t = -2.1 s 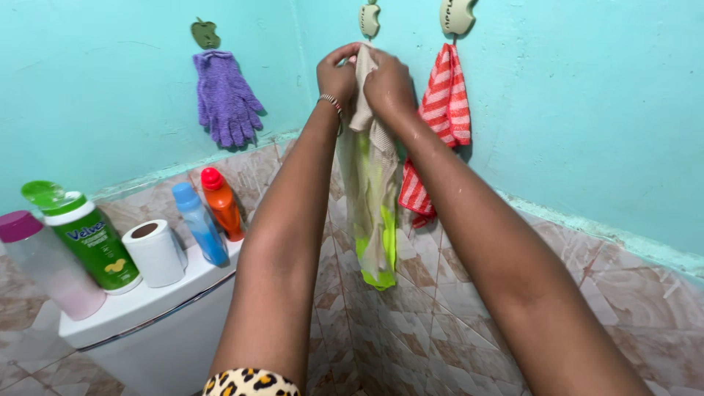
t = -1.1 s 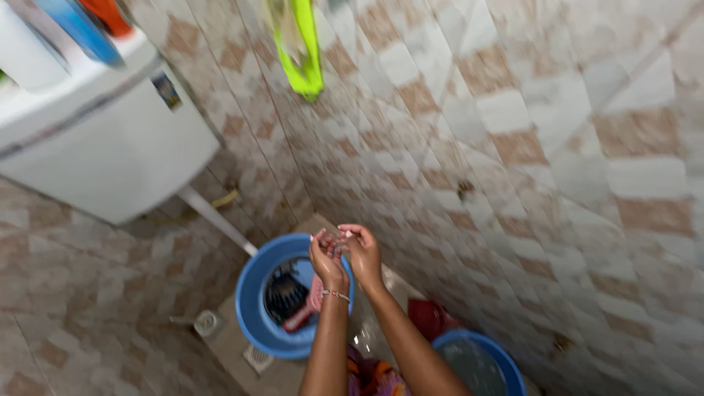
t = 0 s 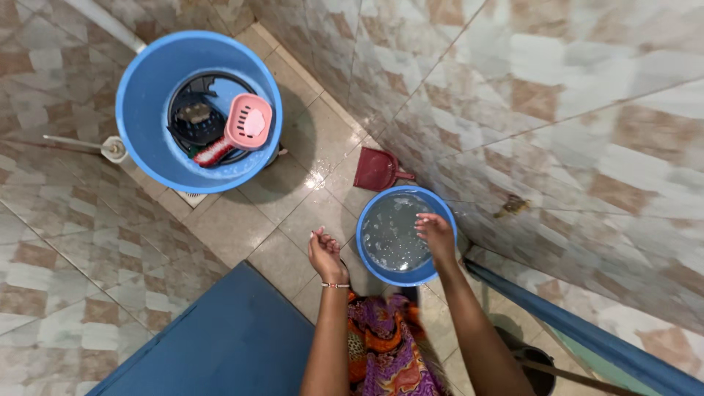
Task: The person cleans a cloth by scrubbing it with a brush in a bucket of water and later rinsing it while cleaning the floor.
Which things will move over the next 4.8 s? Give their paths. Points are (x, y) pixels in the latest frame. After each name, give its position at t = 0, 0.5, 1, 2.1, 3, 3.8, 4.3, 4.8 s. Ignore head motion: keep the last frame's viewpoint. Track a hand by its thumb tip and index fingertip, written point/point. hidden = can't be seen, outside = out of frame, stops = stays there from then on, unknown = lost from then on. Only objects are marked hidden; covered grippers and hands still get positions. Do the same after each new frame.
red plastic dustpan: (376, 169) (376, 169) (414, 180) (457, 257) (427, 299) (466, 309) (483, 300) (469, 308)
small red scrubber: hidden hidden hidden hidden hidden (512, 241) (544, 294) (539, 252)
left hand: (313, 235)/(323, 231) (516, 289)/(521, 283) (534, 293)/(540, 286) (523, 316)/(525, 313) (538, 310)/(521, 310) (548, 322)/(530, 323) (553, 329)/(537, 309) (548, 328)/(527, 309)
right hand: (428, 220)/(422, 217) (543, 196)/(545, 184) (491, 179)/(497, 170) (524, 291)/(530, 286) (478, 281)/(478, 266) (516, 242)/(510, 238) (545, 297)/(540, 295) (548, 247)/(540, 251)

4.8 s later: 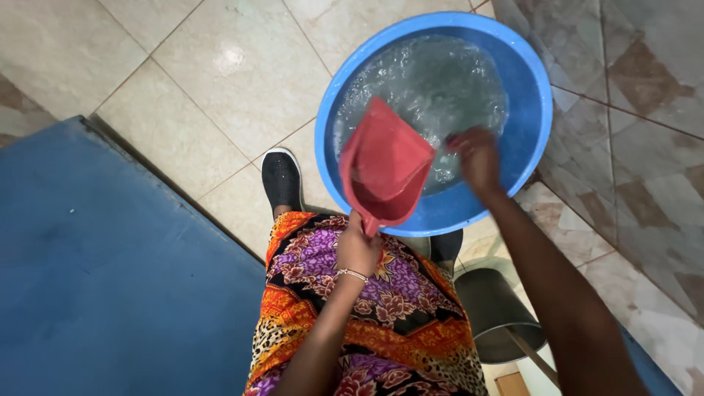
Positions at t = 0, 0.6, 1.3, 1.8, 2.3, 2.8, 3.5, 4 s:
red plastic dustpan: (384, 163) (391, 150) (386, 144) (397, 135) (404, 139) (391, 151) (400, 146) (389, 153)
small red scrubber: (452, 141) (457, 122) (462, 100) hidden hidden hidden hidden hidden
left hand: (378, 231)/(367, 206) (383, 211)/(371, 215) (384, 208)/(368, 209) (384, 206)/(370, 205) (395, 211)/(382, 210) (385, 208)/(374, 214) (394, 208)/(391, 197) (383, 207)/(372, 205)
right hand: (466, 138)/(454, 141) (392, 190)/(386, 182) (464, 100)/(456, 97) (380, 177)/(372, 167) (392, 186)/(385, 175) (471, 82)/(476, 72) (399, 170)/(395, 197) (451, 75)/(444, 73)

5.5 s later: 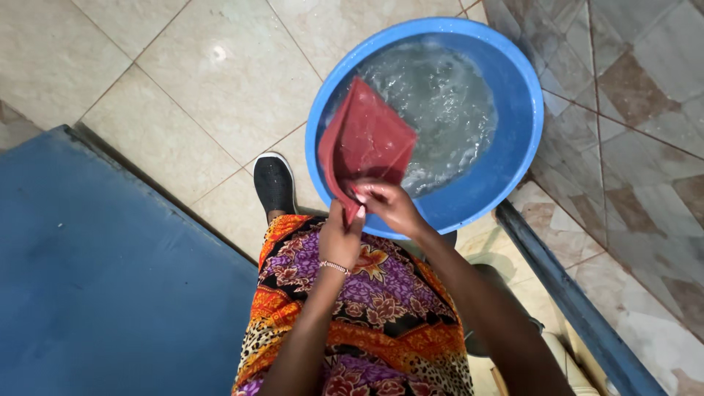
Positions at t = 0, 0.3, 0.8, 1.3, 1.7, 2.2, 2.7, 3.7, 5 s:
red plastic dustpan: (365, 141) (386, 157) (389, 159) (364, 172) (363, 169) (378, 169) (363, 175) (372, 169) (401, 179)
small red scrubber: hidden (418, 158) (429, 128) (439, 100) (384, 166) (397, 146) (409, 126) (441, 133) (458, 107)
left hand: (362, 212)/(348, 209) (375, 223)/(367, 211) (384, 228)/(368, 217) (368, 229)/(350, 216) (368, 231)/(356, 224) (373, 232)/(358, 214) (357, 210)/(356, 212) (364, 208)/(367, 208) (390, 224)/(391, 234)
right hand: (367, 196)/(359, 187) (425, 165)/(418, 157) (446, 164)/(423, 157) (458, 96)/(440, 99) (389, 167)/(384, 139) (420, 139)/(412, 135) (412, 113)/(394, 114) (448, 108)/(451, 107) (443, 100)/(445, 88)

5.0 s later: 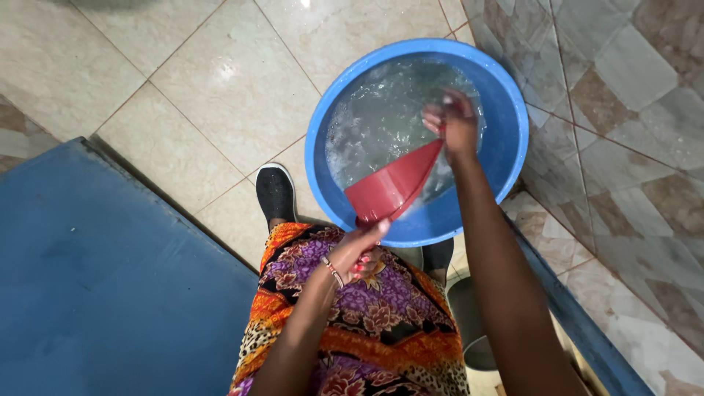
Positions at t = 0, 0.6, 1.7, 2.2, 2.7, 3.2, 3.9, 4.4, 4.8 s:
red plastic dustpan: (392, 185) (350, 167) (389, 161) (365, 170) (367, 165) (398, 171) (367, 152) (455, 101) (359, 47)
small red scrubber: (445, 119) (428, 140) hidden hidden (391, 190) (424, 195) hidden hidden hidden
left hand: (381, 228)/(383, 237) (358, 226)/(367, 230) (375, 226)/(372, 240) (361, 222)/(364, 242) (360, 217)/(370, 243) (368, 223)/(387, 231) (370, 237)/(359, 279) (348, 233)/(350, 230) (292, 218)/(282, 208)
right hand: (431, 112)/(433, 101) (433, 138)/(442, 125) (366, 192)/(362, 179) (462, 101)/(463, 99) (386, 163)/(375, 145) (456, 159)/(426, 185) (372, 241)/(412, 211) (383, 192)/(389, 197) (359, 166)/(381, 162)

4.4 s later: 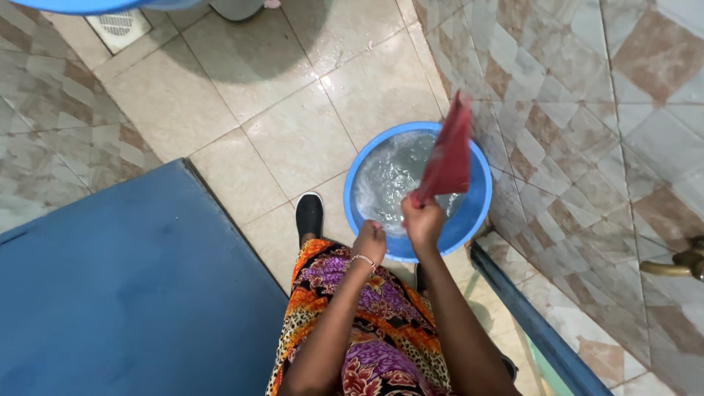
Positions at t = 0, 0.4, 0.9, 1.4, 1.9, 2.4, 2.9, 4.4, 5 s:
red plastic dustpan: (448, 154) (405, 124) outside outside stops
small red scrubber: hidden hidden (234, 163) (192, 72) (292, 147) (360, 198) (410, 234) hidden hidden
left hand: (380, 229)/(379, 229) (349, 214)/(341, 209) (291, 196)/(289, 192) (273, 197)/(272, 192) (327, 223)/(329, 219) (372, 259)/(371, 254) (324, 261)/(324, 255) outside outside
right hand: (407, 200)/(409, 204) (397, 182)/(409, 181) (211, 117)/(229, 138) (177, 19)/(179, 20) (389, 204)/(387, 193) (455, 213)/(454, 234) (421, 215)/(408, 216) outside outside

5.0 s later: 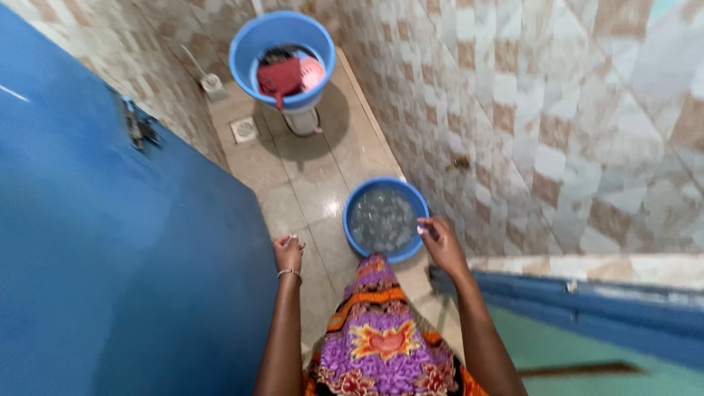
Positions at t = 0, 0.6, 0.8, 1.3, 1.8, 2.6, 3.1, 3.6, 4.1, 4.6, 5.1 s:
blue basin of soapy water: (386, 219) (386, 219) (386, 219) (386, 219) (386, 219) (388, 219) (384, 238) (373, 280) (362, 327) (357, 357) (365, 392)
left hand: (296, 235)/(288, 235) (315, 293)/(293, 281) (341, 326)/(318, 315) outside outside (361, 313)/(361, 312) (365, 299)/(366, 300) (363, 319)/(362, 322) (347, 372)/(340, 374) outside outside
right hand: (419, 230)/(419, 220) (414, 281)/(415, 268) (424, 314)/(426, 302) outside/(407, 384) outside (379, 260)/(378, 251) (377, 274)/(374, 272) (371, 332)/(367, 329) (396, 323)/(405, 308) (395, 332)/(402, 335) (400, 365)/(405, 367)

